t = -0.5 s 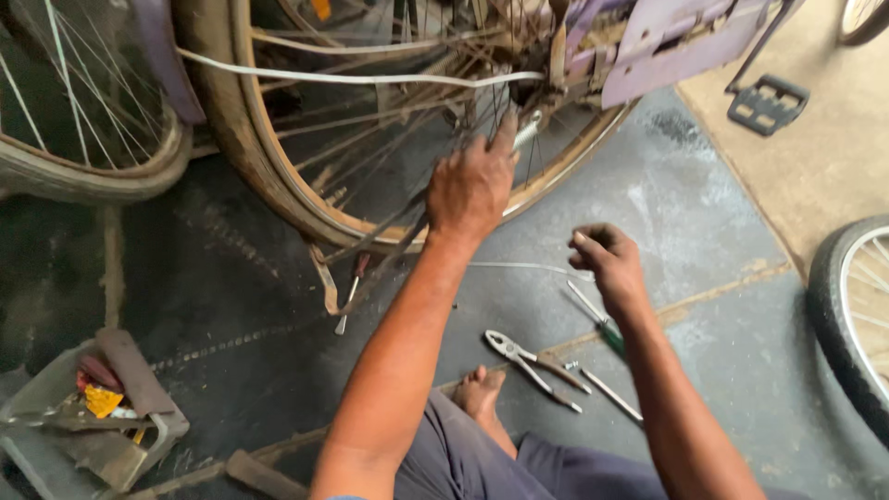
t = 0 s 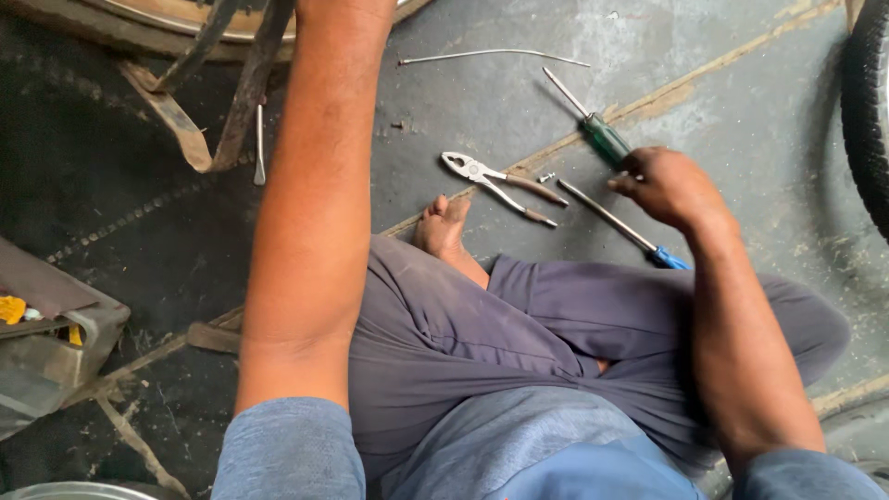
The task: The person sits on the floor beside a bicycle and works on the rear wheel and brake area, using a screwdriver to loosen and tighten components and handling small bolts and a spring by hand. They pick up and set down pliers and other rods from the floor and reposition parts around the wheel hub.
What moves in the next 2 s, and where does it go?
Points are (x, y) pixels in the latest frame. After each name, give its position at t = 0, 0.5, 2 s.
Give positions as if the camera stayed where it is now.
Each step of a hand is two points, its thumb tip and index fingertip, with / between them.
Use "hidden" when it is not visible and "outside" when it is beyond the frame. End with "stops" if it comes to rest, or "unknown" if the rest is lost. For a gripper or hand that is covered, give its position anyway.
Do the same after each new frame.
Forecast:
green-handled screwdriver: (590, 124) (590, 113) outside
right hand: (612, 180)/(629, 168) (582, 127)/(604, 118) outside

